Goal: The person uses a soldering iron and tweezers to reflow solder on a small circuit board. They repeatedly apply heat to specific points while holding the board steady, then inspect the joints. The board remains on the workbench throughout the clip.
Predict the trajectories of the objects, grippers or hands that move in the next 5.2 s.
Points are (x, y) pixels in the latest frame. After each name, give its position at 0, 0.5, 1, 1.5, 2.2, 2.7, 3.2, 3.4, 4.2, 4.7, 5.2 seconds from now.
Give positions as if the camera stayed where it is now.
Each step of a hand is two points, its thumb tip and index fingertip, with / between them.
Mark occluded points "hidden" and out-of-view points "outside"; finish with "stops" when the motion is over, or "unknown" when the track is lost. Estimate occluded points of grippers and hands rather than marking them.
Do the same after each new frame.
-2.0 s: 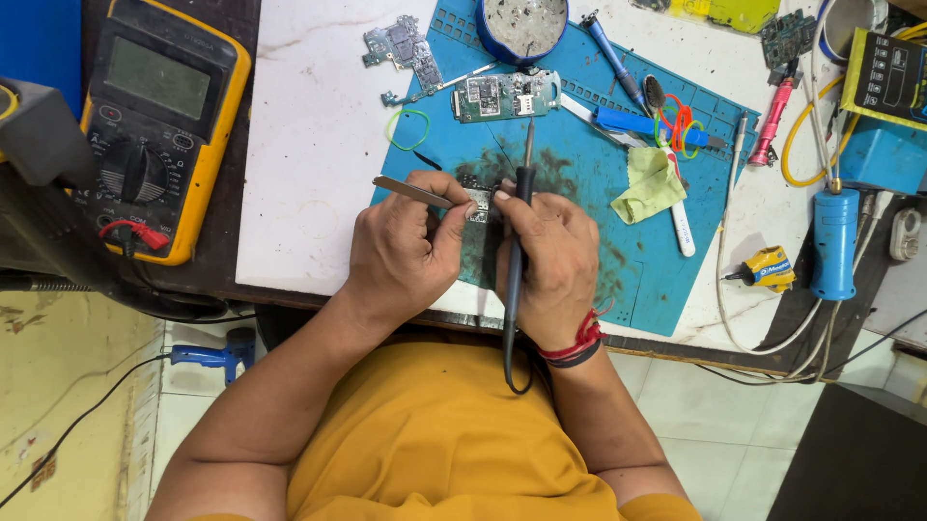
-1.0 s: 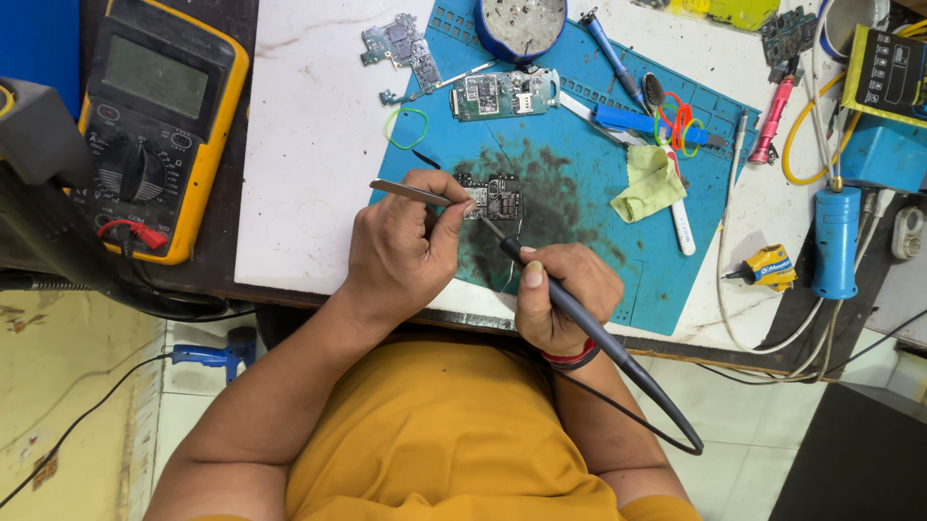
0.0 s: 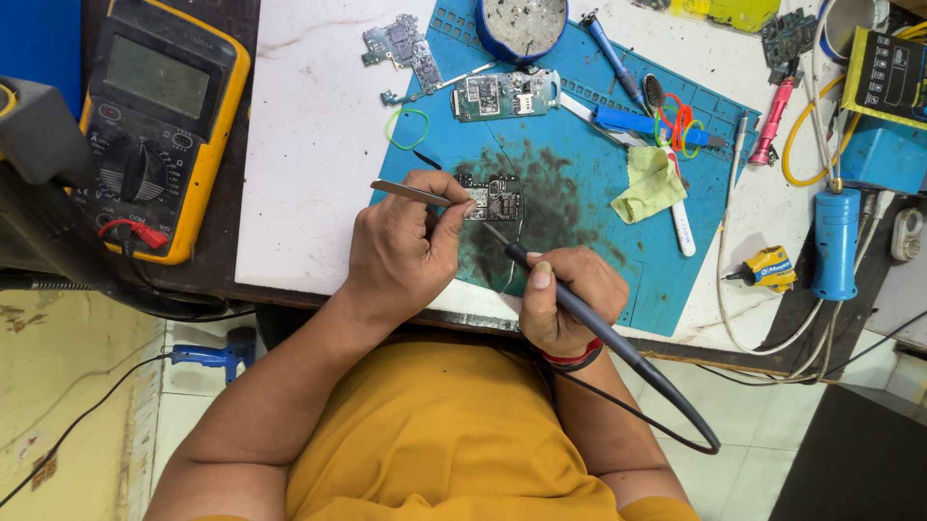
left hand: (472, 204)/(452, 192) (470, 205)/(453, 192) (470, 205)/(452, 195) (472, 207)/(454, 195) (473, 204)/(454, 193) (474, 203)/(456, 193) (473, 205)/(455, 192) (474, 204)/(455, 192) (477, 206)/(458, 199) (479, 209)/(465, 204) (480, 212)/(466, 204)

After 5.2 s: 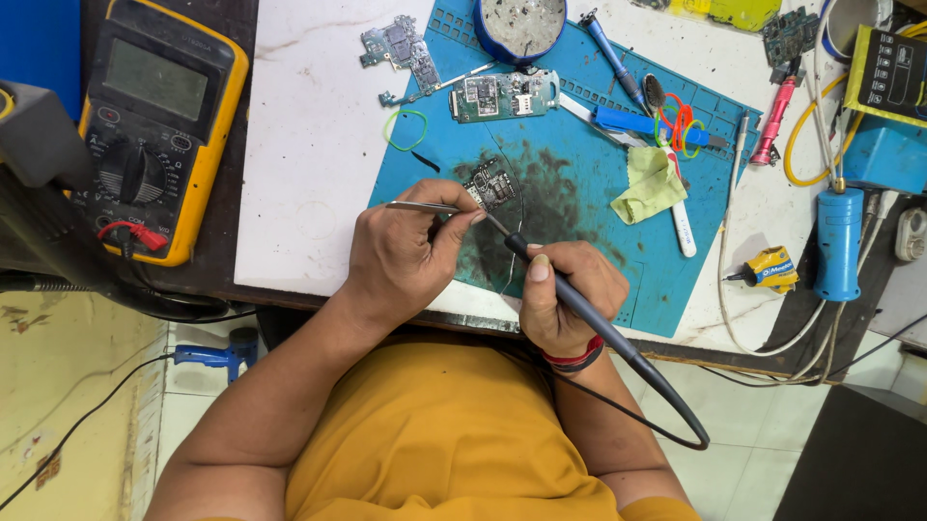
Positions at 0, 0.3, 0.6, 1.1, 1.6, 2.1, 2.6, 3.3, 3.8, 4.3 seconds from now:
grey soldering iron: (574, 300) (572, 301) (572, 302) (571, 302) (576, 294) (557, 322) stops
metal tweezers: (430, 207) (427, 204) (427, 202) (427, 201) (414, 202) stops
left hand: (479, 214)/(464, 206) (476, 208)/(459, 203) (475, 208)/(457, 201) (476, 207)/(457, 197) (471, 211)/(451, 200) stops
right hand: (539, 254)/(542, 257) (538, 254)/(541, 260) (536, 256)/(539, 261) (536, 255)/(540, 260) (554, 263)/(559, 237) (516, 270)/(527, 267) stops

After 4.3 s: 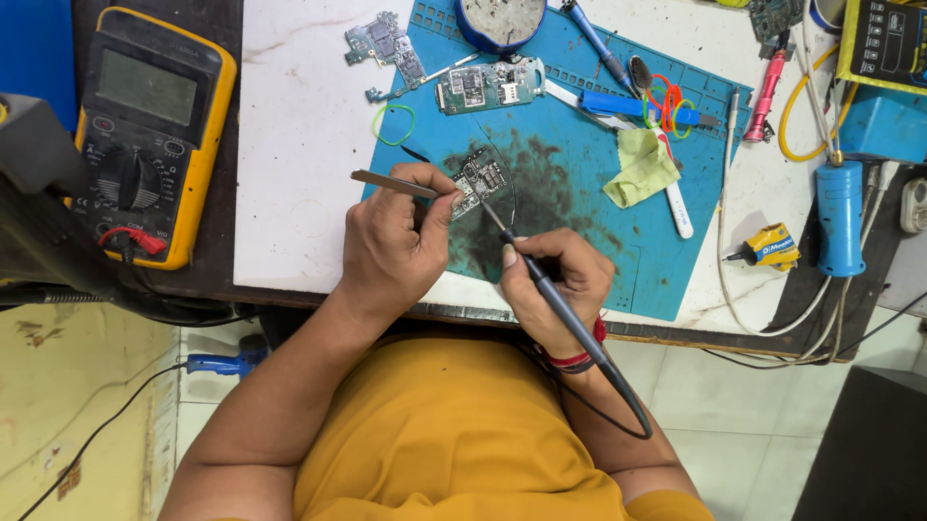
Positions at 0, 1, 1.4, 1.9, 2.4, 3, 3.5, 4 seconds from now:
right hand: (513, 249)/(522, 248) (502, 254)/(510, 247) stops

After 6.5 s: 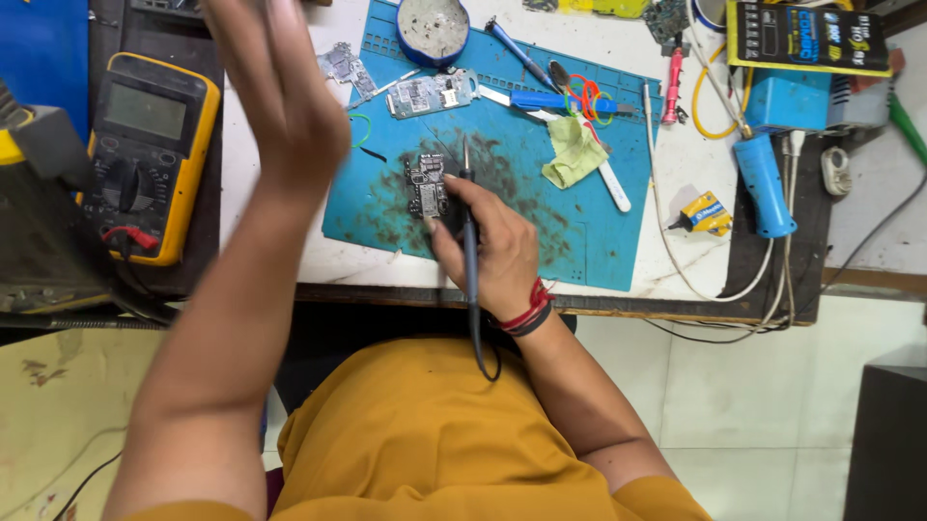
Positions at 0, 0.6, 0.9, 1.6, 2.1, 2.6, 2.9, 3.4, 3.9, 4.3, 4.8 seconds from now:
grey soldering iron: (471, 253) (458, 232) (491, 226) (504, 227) stops
metal tweezers: hidden (288, 195) (344, 171) (354, 165) (352, 163) (353, 163) (352, 163) (353, 164) stops
small black circuit board: (427, 185) (413, 169) (412, 166) (406, 159) stops
left hand: (292, 48)/(307, 13) (343, 183)/(346, 169) (391, 170)/(388, 159) stops
right hand: (433, 224)/(449, 179) (425, 204)/(446, 159) (458, 184)/(476, 163) (456, 190)/(463, 191) stops

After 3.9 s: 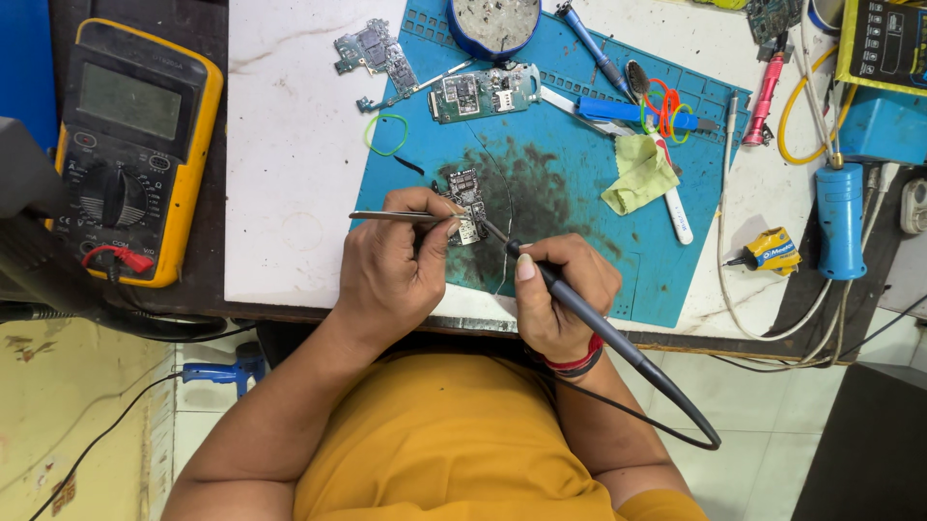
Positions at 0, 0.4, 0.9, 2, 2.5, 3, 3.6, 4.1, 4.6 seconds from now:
metal tweezers: (408, 217) (407, 216) (406, 218) (411, 194) (409, 195) (410, 196) (411, 197) (412, 196) (393, 202)
left hand: (454, 220)/(439, 212) (452, 220)/(438, 212) (450, 222)/(438, 213) (456, 207)/(443, 194) (457, 209)/(443, 194) (458, 209)/(444, 194) (456, 210)/(445, 196) (457, 210)/(445, 196) (444, 208)/(432, 199)

